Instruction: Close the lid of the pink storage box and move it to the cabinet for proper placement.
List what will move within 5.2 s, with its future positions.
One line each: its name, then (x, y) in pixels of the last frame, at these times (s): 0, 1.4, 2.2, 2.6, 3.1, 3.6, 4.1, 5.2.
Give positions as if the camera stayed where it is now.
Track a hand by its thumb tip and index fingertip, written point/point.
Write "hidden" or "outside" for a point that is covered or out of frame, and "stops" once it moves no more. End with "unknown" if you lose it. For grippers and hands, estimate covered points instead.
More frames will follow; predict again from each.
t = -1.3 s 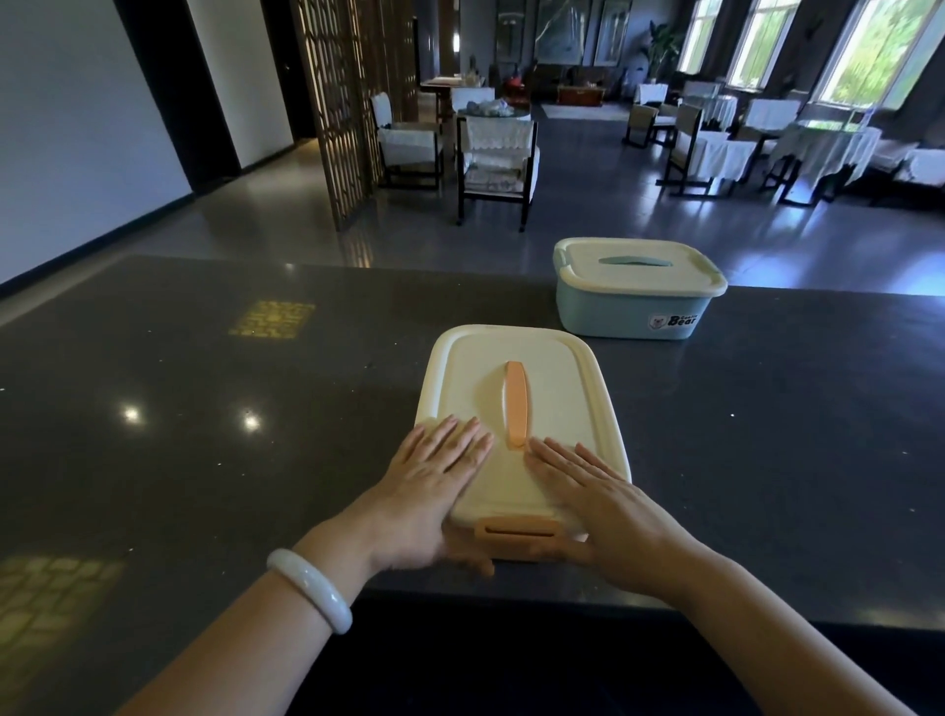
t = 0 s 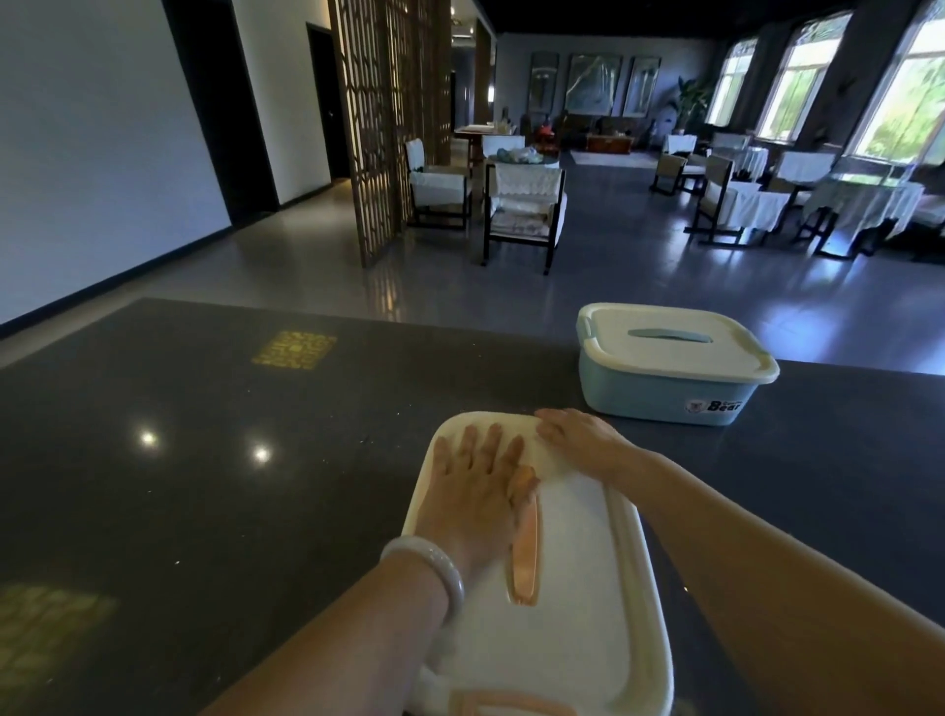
pink storage box with white lid: (534, 568) (533, 565) (518, 606) (509, 602) (610, 710) outside hidden hidden
left hand: (530, 483)/(522, 429) (534, 481)/(522, 434) (388, 581)/(322, 545) (357, 549)/(343, 560) (456, 577)/(430, 619) outside outside unknown
right hand: (539, 429)/(534, 413) (543, 413)/(533, 422) (661, 519)/(671, 567) (637, 515)/(634, 545) (803, 693)/outside outside unknown

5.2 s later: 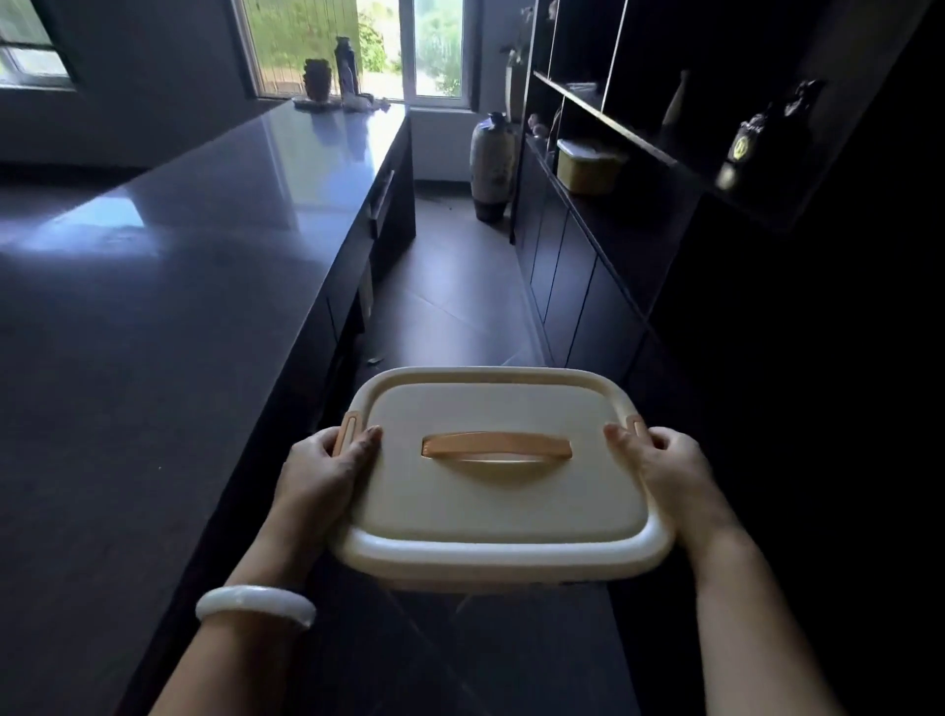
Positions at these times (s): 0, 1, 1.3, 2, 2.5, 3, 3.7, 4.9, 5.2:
pink storage box with white lid: (499, 472) (504, 283) (511, 265) (566, 275) (613, 279) (620, 291) (627, 275) (634, 272) (633, 272)
left hand: (377, 428)/(374, 455) (442, 178)/(437, 193) (462, 157)/(456, 173) (528, 160)/(521, 170) (578, 164)/(568, 171) (590, 172)/(583, 179) (572, 170)/(579, 176) (583, 175)/(586, 177) (583, 174)/(579, 182)
right hand: (605, 424)/(613, 450) (535, 194)/(540, 208) (541, 178)/(548, 189) (575, 187)/(575, 196) (615, 189)/(615, 200) (621, 198)/(626, 217) stops

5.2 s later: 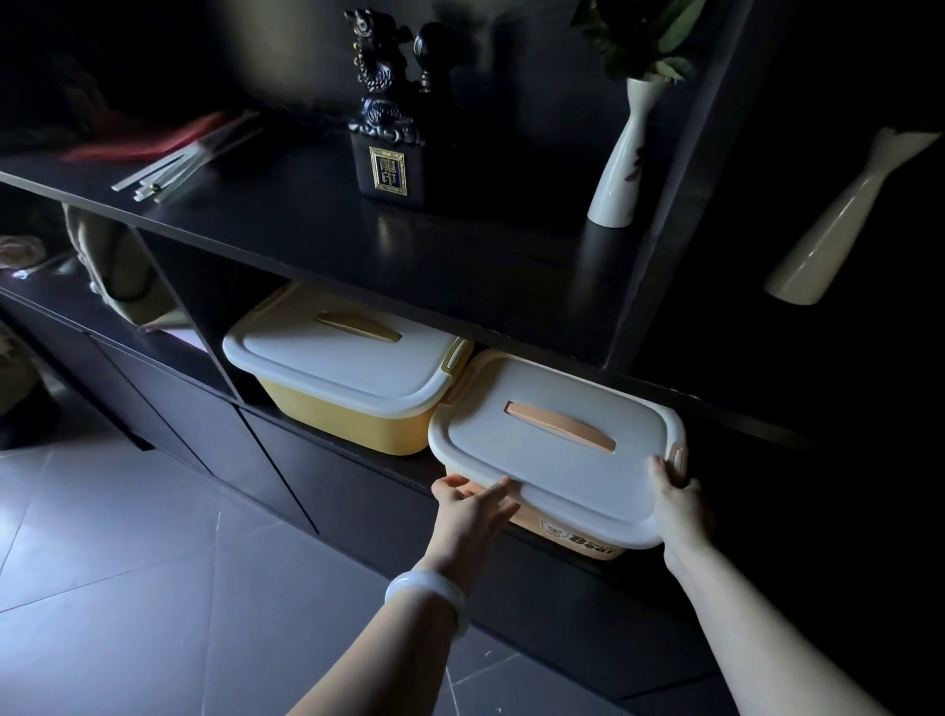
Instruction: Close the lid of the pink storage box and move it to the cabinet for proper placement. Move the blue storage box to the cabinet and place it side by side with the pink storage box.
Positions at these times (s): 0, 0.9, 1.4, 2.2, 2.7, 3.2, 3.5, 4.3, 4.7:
pink storage box with white lid: (557, 452) (555, 451) (549, 448) (552, 433) (538, 412) (538, 412) hidden hidden hidden
left hand: (510, 477)/(475, 474) (508, 473)/(482, 469) (507, 473)/(481, 470) (514, 515)/(477, 489) (672, 635)/(680, 562) outside unknown
right hand: (652, 457)/(667, 485) (650, 458)/(664, 486) (646, 452)/(665, 476) (639, 499)/(665, 526) (765, 665)/(797, 639) unknown

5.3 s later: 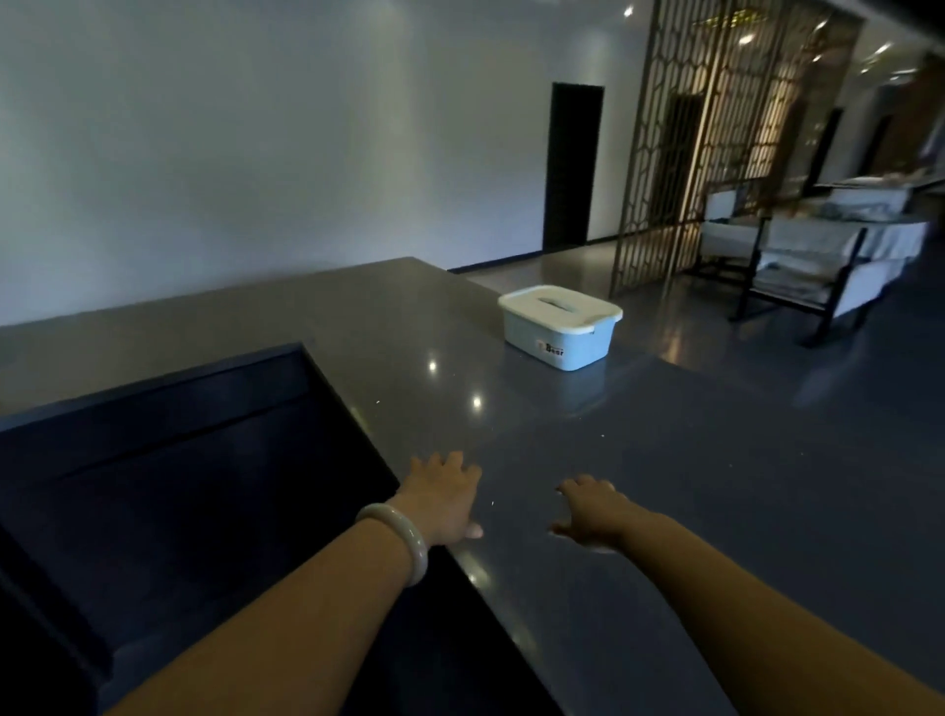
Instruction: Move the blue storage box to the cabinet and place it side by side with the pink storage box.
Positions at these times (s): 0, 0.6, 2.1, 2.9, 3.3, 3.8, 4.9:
blue storage box with white lid: (558, 325) (558, 325) (554, 330) (521, 396) (567, 524) outside hidden
left hand: (479, 527)/(468, 471) (506, 389)/(507, 361) (519, 294)/(514, 303) (484, 342)/(480, 352) (534, 425)/(522, 434) outside unknown
right hand: (542, 526)/(557, 482) (546, 396)/(564, 386) (588, 322)/(612, 343) (558, 400)/(572, 431) (617, 569)/(633, 626) unknown

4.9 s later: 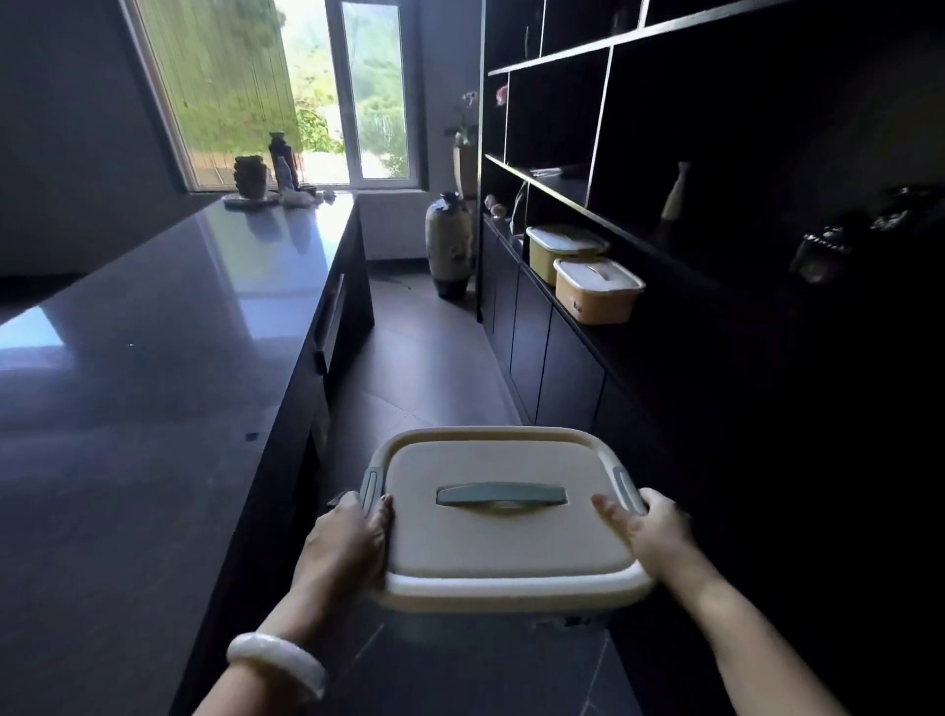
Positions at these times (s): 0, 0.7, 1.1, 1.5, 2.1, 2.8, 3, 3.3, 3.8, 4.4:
blue storage box with white lid: (503, 520) (566, 351) (615, 341) (633, 337) (640, 332) (638, 323) stops
left hand: (385, 490)/(366, 519) (516, 318)/(502, 328) (576, 307)/(562, 316) (602, 302)/(591, 312) (610, 301)/(600, 319) (603, 293)/(608, 314) (602, 291)/(609, 313) (604, 292)/(610, 310) (604, 297)/(610, 312) (605, 311)/(598, 321)
right hand: (590, 498)/(619, 521) (611, 352)/(628, 375) (661, 353)/(675, 369) (674, 348)/(701, 374) (678, 350)/(700, 376) (677, 343)/(700, 371) (678, 343)/(700, 370) (677, 342)/(700, 369) (676, 341)/(697, 367) (672, 341)/(685, 360)

